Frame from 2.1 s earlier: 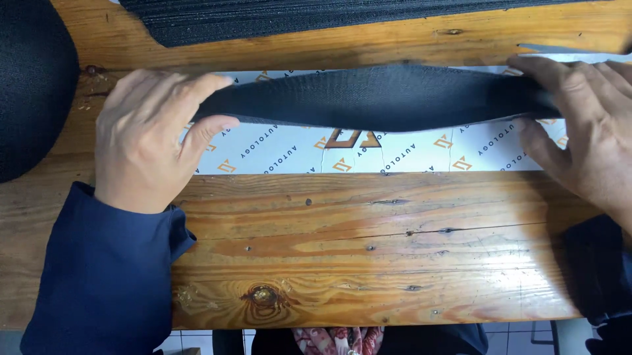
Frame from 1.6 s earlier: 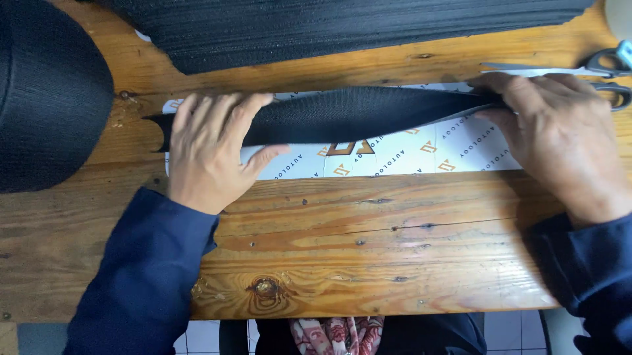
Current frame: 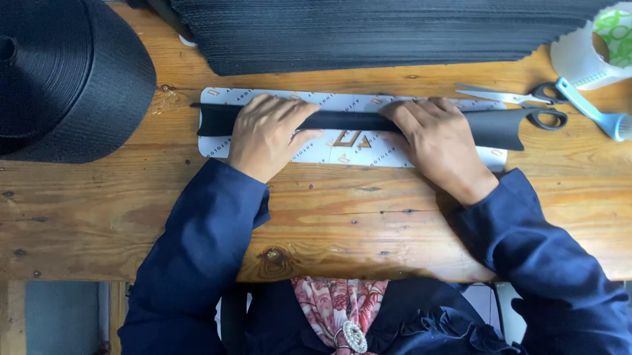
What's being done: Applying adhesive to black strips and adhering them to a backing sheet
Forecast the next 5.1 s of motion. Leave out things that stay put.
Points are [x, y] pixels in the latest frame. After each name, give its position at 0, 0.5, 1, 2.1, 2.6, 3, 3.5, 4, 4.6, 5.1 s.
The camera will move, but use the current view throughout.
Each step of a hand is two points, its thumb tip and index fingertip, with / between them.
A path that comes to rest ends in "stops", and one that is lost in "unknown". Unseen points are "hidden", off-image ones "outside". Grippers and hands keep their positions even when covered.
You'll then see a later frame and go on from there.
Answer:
black fabric strip: [357, 120] [353, 123] [377, 132] [376, 117] [379, 118] [368, 126] [340, 116] [336, 108] stops
left hand: [325, 133]/[316, 108] [325, 127]/[316, 118] [351, 145]/[343, 115] [256, 115]/[256, 100] [284, 138]/[285, 78] [283, 115]/[271, 107] [244, 119]/[230, 103] [222, 117]/[209, 100] [205, 112]/[179, 55] [185, 106]/[180, 81]
right hand: [379, 134]/[387, 113] [388, 127]/[388, 120] [360, 144]/[368, 113] [387, 122]/[393, 113] [386, 123]/[389, 113] [373, 144]/[379, 102] [427, 136]/[433, 115] [448, 125]/[463, 105] [547, 117]/[549, 47] [537, 89]/[530, 85]

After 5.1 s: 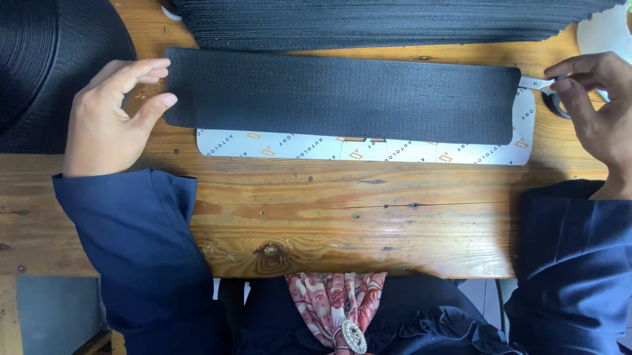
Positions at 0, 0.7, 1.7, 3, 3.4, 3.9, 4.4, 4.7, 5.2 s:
black fabric strip: [344, 98] [341, 101] [366, 84] [370, 88] [372, 100] [374, 103] [369, 104] stops
left hand: [172, 95]/[166, 66] [173, 99]/[169, 72] [182, 83]/[170, 62] [189, 87]/[182, 70] [198, 91]/[198, 84] [176, 103]/[200, 88] [197, 96]/[197, 76] [183, 83]/[176, 51] [200, 99]/[185, 57]
right hand: [560, 77]/[553, 74] [514, 94]/[523, 78] [546, 103]/[563, 71] [544, 96]/[553, 70] [559, 92]/[561, 85] [560, 89]/[552, 91] [544, 113]/[554, 99] [552, 100]/[547, 89] [529, 103]/[544, 88]

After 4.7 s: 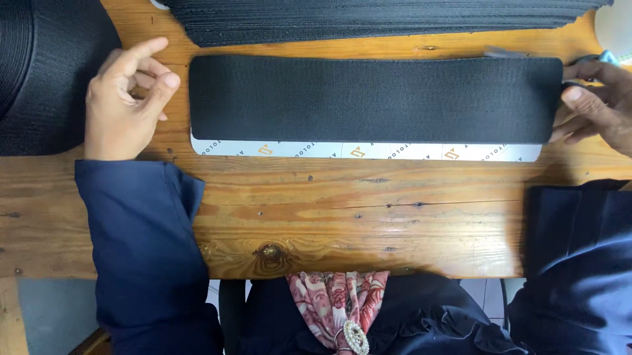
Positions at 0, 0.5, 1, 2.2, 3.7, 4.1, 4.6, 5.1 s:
black fabric strip: [373, 101] [369, 99] [367, 102] [361, 100] [327, 109] [315, 113] [317, 111] [331, 106]
white printed backing sheet: [365, 151] [365, 151] [365, 151] [360, 154] [300, 152] [267, 166] stops
left hand: [174, 77]/[166, 42] [193, 93]/[176, 48] [226, 120]/[211, 67] [277, 127]/[269, 85] [415, 153]/[445, 98] [424, 159]/[445, 107] [424, 157]/[452, 105] [431, 156]/[454, 106]
right hand: [567, 89]/[561, 77] [542, 92]/[558, 76] [489, 152]/[488, 109] [477, 121]/[491, 83] [492, 81]/[509, 70] [452, 99]/[464, 92] [468, 92]/[474, 89] [508, 86]/[525, 86]

